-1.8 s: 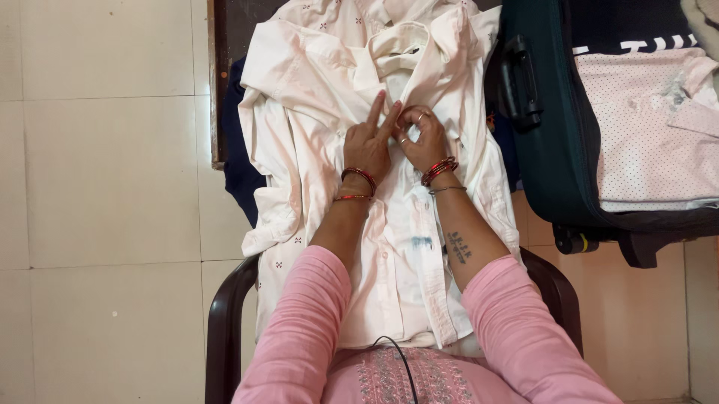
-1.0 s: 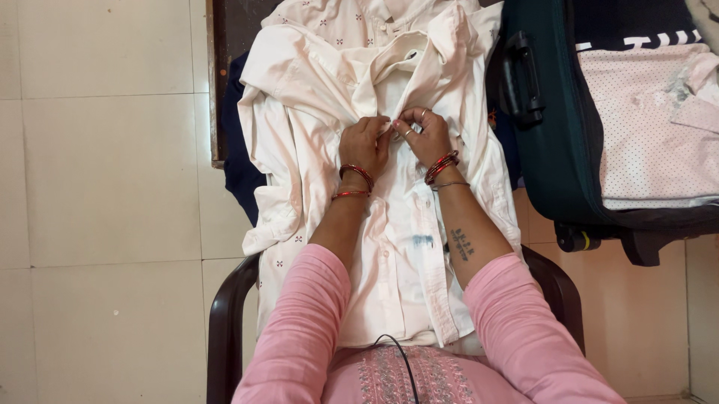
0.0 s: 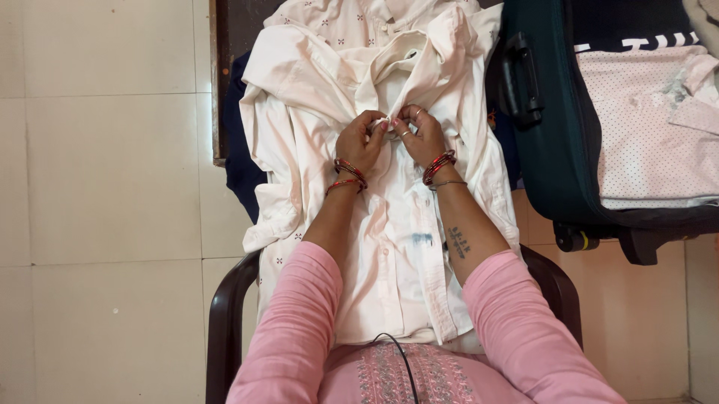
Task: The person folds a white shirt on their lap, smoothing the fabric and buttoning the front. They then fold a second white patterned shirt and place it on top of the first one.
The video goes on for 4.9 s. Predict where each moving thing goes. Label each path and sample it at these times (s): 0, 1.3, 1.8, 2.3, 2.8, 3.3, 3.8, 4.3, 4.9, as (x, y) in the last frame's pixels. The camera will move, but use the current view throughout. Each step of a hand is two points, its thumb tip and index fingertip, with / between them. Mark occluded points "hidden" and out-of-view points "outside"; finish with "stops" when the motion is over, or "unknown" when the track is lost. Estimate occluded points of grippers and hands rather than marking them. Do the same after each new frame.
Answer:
white button-up shirt: (395, 195) (396, 197) (395, 197) (394, 195) (392, 172) (404, 121) (399, 130) (398, 126) (401, 148)
left hand: (386, 122)/(384, 119) (389, 133)/(383, 126) (387, 127)/(380, 125) (365, 110)/(356, 94) (348, 51)/(342, 9) outside (381, 35)/(341, 5) outside (411, 64)/(393, 21)
right hand: (394, 120)/(394, 117) (393, 131)/(396, 125) (395, 124)/(403, 124) (447, 75)/(472, 54) (422, 49)/(443, 3) outside (417, 56)/(443, 14) (419, 48)/(441, 18) (448, 6)/(451, 4)

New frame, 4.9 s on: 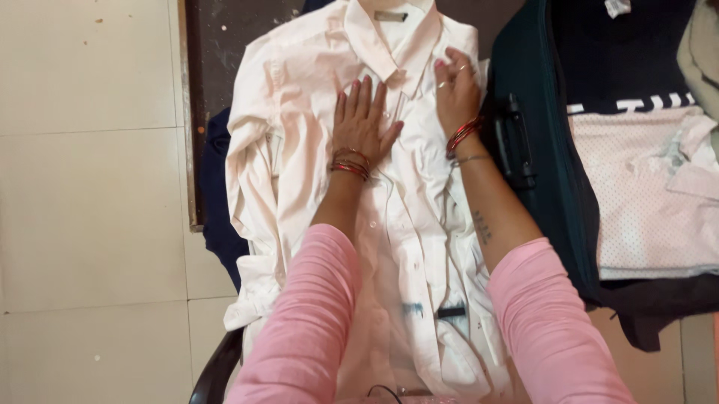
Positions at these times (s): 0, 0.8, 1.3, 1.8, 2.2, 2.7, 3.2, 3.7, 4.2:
right hand: (439, 63)/(442, 57) (421, 17)/(435, 12) (434, 23)/outside (396, 16)/(391, 5) outside (384, 42)/(365, 39) (434, 29)/(446, 13) (462, 24)/(461, 10) (384, 63)/(387, 17)

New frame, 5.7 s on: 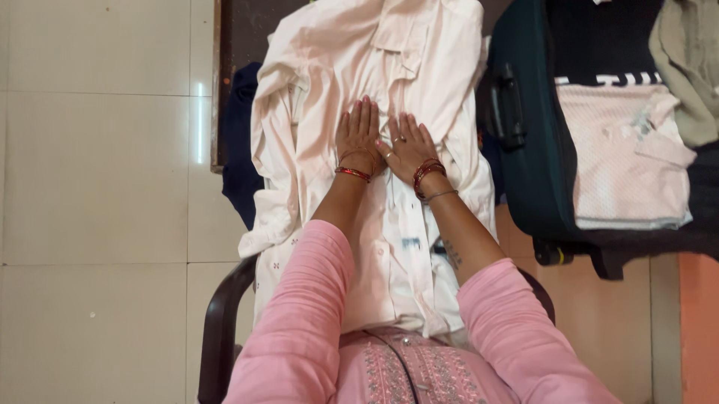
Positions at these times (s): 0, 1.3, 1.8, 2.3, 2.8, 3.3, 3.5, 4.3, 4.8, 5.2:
white button-up shirt: (388, 151) (386, 184) (381, 177) (381, 183) (381, 187) (375, 182) (376, 181) (377, 187) (378, 170) (374, 162)
left hand: (385, 142)/(372, 99) (381, 221)/(368, 203) (370, 213)/(370, 216) (374, 226)/(378, 185) (389, 231)/(382, 198) (378, 199)/(388, 200) (387, 215)/(395, 206) (417, 134)/(421, 115) (393, 70)/(372, 63) outside
right hand: (379, 143)/(394, 115) (378, 283)/(385, 249) (470, 212)/(505, 195) (564, 153)/(549, 150) outside (395, 259)/(384, 219) (403, 273)/(394, 230) (408, 266)/(410, 243) (397, 147)/(428, 107) (410, 132)/(442, 99)

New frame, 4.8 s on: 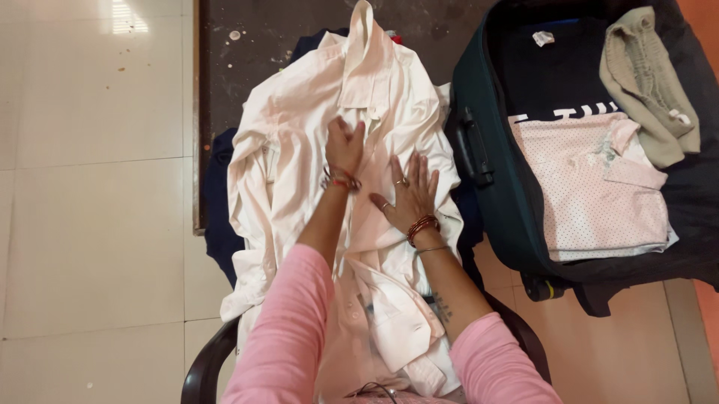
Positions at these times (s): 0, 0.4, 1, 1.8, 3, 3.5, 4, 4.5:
white button-up shirt: (357, 219) (352, 213) (359, 214) (354, 218) (356, 228) (357, 220) (358, 225) (359, 235)
left hand: (362, 126)/(342, 121) (325, 63)/(319, 67) (399, 104)/(396, 82) (396, 293)/(374, 244) (402, 325)/(387, 294) (255, 223)/(247, 247) (248, 207)/(249, 199) (310, 250)/(283, 237)
right hand: (372, 196)/(396, 156) (382, 181)/(409, 148) (379, 185)/(414, 146) (380, 189)/(412, 151) (376, 198)/(406, 152) (375, 197)/(406, 152) (378, 197)/(408, 153) (333, 206)/(339, 174)

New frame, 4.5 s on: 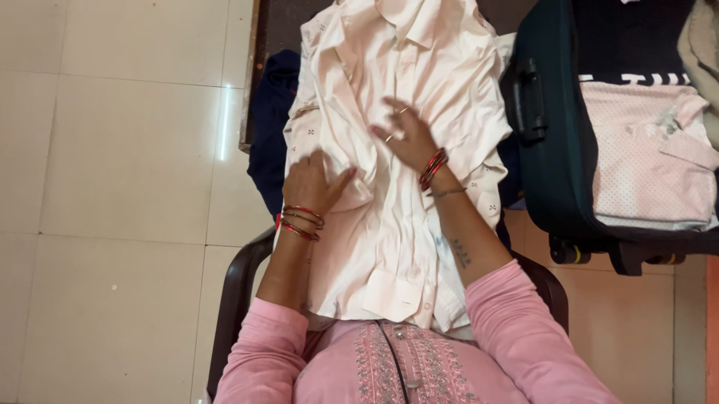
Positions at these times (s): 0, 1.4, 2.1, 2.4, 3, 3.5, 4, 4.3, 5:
white button-up shirt: (395, 163) (399, 144) (397, 137) (397, 135) (397, 140) (397, 139) (394, 148) (396, 149) (399, 138)
left hand: (348, 166)/(323, 149) (352, 36)/(324, 17) (370, 49)/(365, 29) (364, 81)/(335, 65) (355, 49)/(356, 39) (378, 126)/(360, 88) (404, 143)/(387, 118) (409, 148)/(390, 111) (402, 25)/(378, 14)
right hand: (374, 130)/(385, 101) (382, 247)/(368, 235) (377, 238)/(370, 222) (376, 236)/(367, 220) (371, 220)/(368, 214) (370, 218)/(372, 187) (407, 157)/(403, 130) (389, 93)/(404, 59) outside

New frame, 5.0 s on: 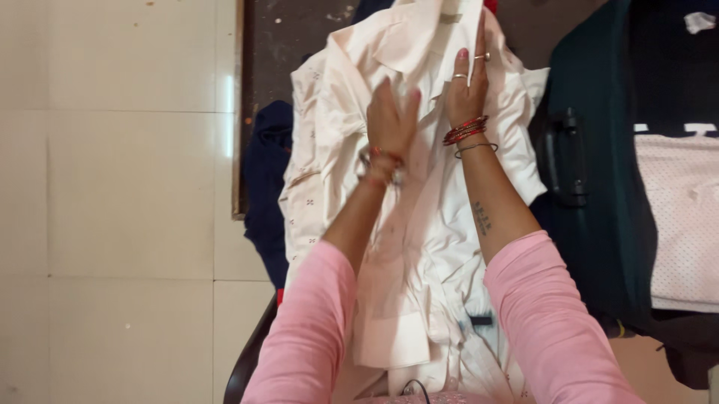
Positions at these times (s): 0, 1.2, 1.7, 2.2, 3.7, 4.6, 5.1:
left hand: (417, 91)/(388, 75) (434, 137)/(425, 94) (438, 154)/(419, 102) (439, 157)/(415, 101) (379, 141)/(352, 117) (377, 139)/(378, 126) (357, 153)/(327, 125)
right hand: (463, 54)/(480, 22) (419, 69)/(434, 35) unknown

